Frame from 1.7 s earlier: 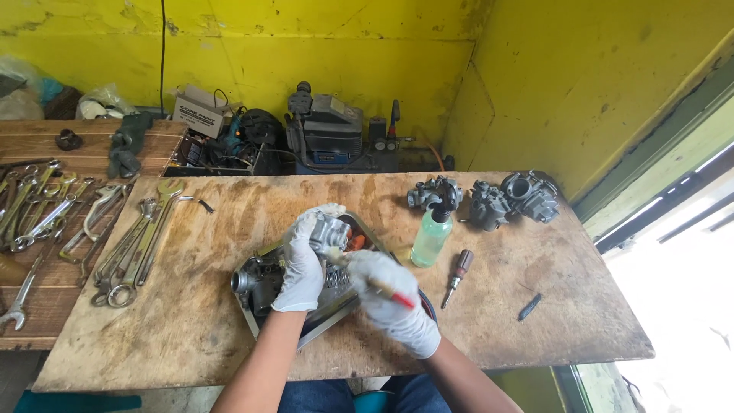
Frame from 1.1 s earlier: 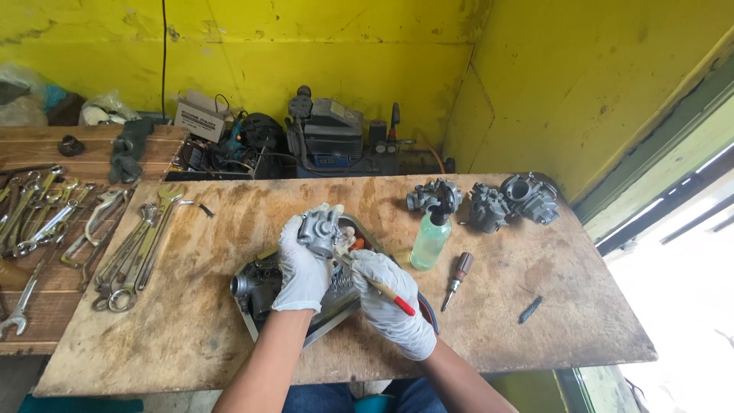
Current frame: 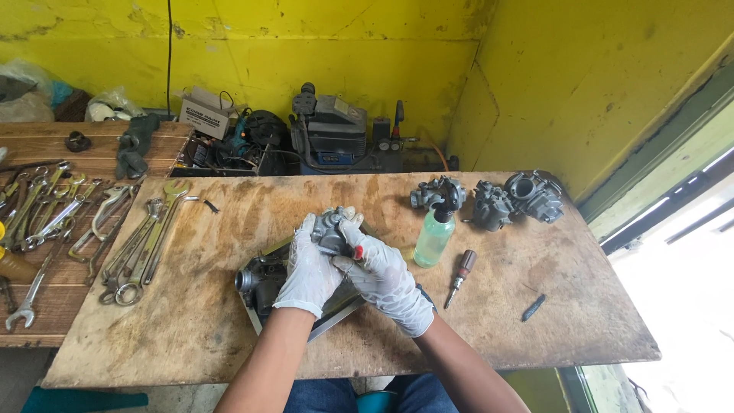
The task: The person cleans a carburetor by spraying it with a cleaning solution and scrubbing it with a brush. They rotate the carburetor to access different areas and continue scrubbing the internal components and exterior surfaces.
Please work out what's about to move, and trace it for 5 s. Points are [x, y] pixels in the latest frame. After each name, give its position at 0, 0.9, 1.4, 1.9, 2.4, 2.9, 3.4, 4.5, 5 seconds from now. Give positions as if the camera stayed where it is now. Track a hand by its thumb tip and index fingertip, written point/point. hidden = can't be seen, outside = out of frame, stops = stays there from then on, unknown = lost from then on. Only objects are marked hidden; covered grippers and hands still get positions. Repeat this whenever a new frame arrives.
wooden paintbrush with red tip: [358, 251] [382, 225] [353, 263] [358, 262] [364, 255] [357, 259] [353, 269] [380, 262] [357, 275]
left hand: [314, 207]/[339, 211] [313, 213]/[331, 213] [318, 211]/[335, 218] [318, 215]/[341, 218] [304, 216]/[331, 219] [313, 213]/[330, 223] [318, 210]/[337, 217] [336, 225]/[316, 219] [312, 218]/[307, 222]
right hand: [333, 252]/[339, 220] [353, 227]/[357, 231] [333, 253]/[334, 241] [332, 255]/[338, 239] [331, 250]/[333, 239] [333, 251]/[331, 239] [338, 260]/[338, 240] [360, 255]/[365, 242] [343, 272]/[341, 253]

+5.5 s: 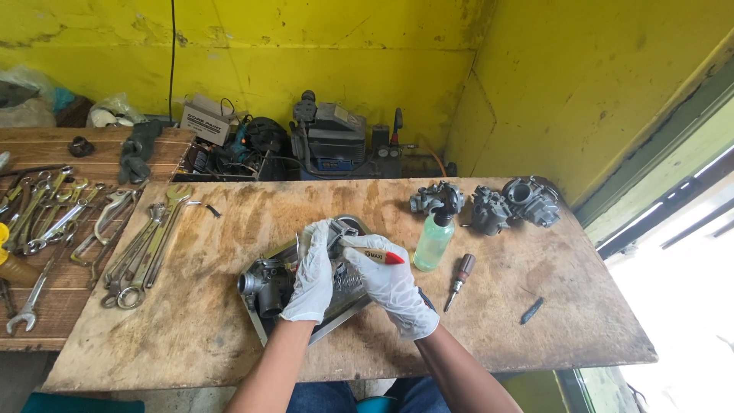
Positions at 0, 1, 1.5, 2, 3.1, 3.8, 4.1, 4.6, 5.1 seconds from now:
wooden paintbrush with red tip: [370, 252] [363, 270] [361, 262] [360, 260] [368, 255] [383, 252] [375, 256] [395, 252] [369, 239]
left hand: [333, 229]/[321, 226] [331, 252]/[310, 222] [334, 258]/[309, 221] [351, 255]/[313, 222] [313, 219]/[321, 214] [335, 225]/[318, 216] [309, 227]/[305, 225] [309, 222]/[320, 218] [319, 220]/[339, 220]
right hand: [331, 254]/[340, 240] [361, 275]/[356, 262] [362, 266]/[357, 256] [377, 261]/[357, 251] [360, 270]/[354, 246] [373, 247]/[371, 242] [367, 252]/[363, 246] [382, 241]/[380, 237] [358, 242]/[356, 244]

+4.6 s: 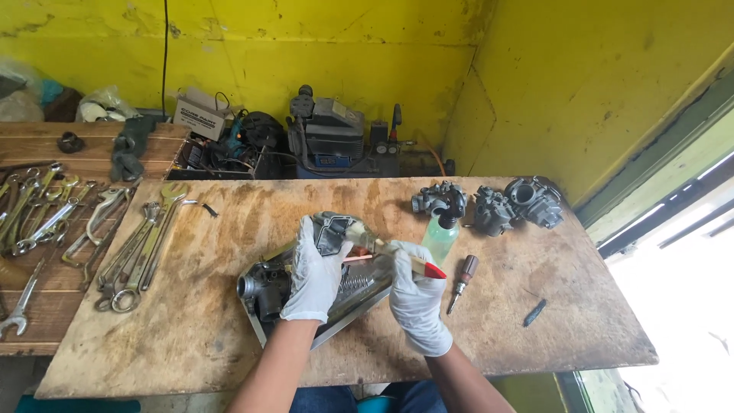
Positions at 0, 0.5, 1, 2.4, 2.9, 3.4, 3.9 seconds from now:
small gray metal carburetor float bowl: [330, 233] [339, 234] [345, 235] [346, 237] [336, 234] [334, 234] [345, 241]
wooden paintbrush with red tip: [400, 256] [375, 242] [380, 240] [389, 265] [386, 262] [366, 287] [375, 282]
left hand: [310, 223]/[321, 218] [321, 221]/[341, 221] [329, 215]/[328, 220] [330, 221]/[324, 222] [311, 217]/[327, 217] [323, 257]/[310, 220] [327, 237]/[324, 236]
right hand: [386, 244]/[384, 240] [363, 246]/[361, 248] [367, 241]/[365, 242] [385, 251]/[383, 247] [378, 269]/[379, 255] [376, 291]/[360, 279] [377, 281]/[363, 271]

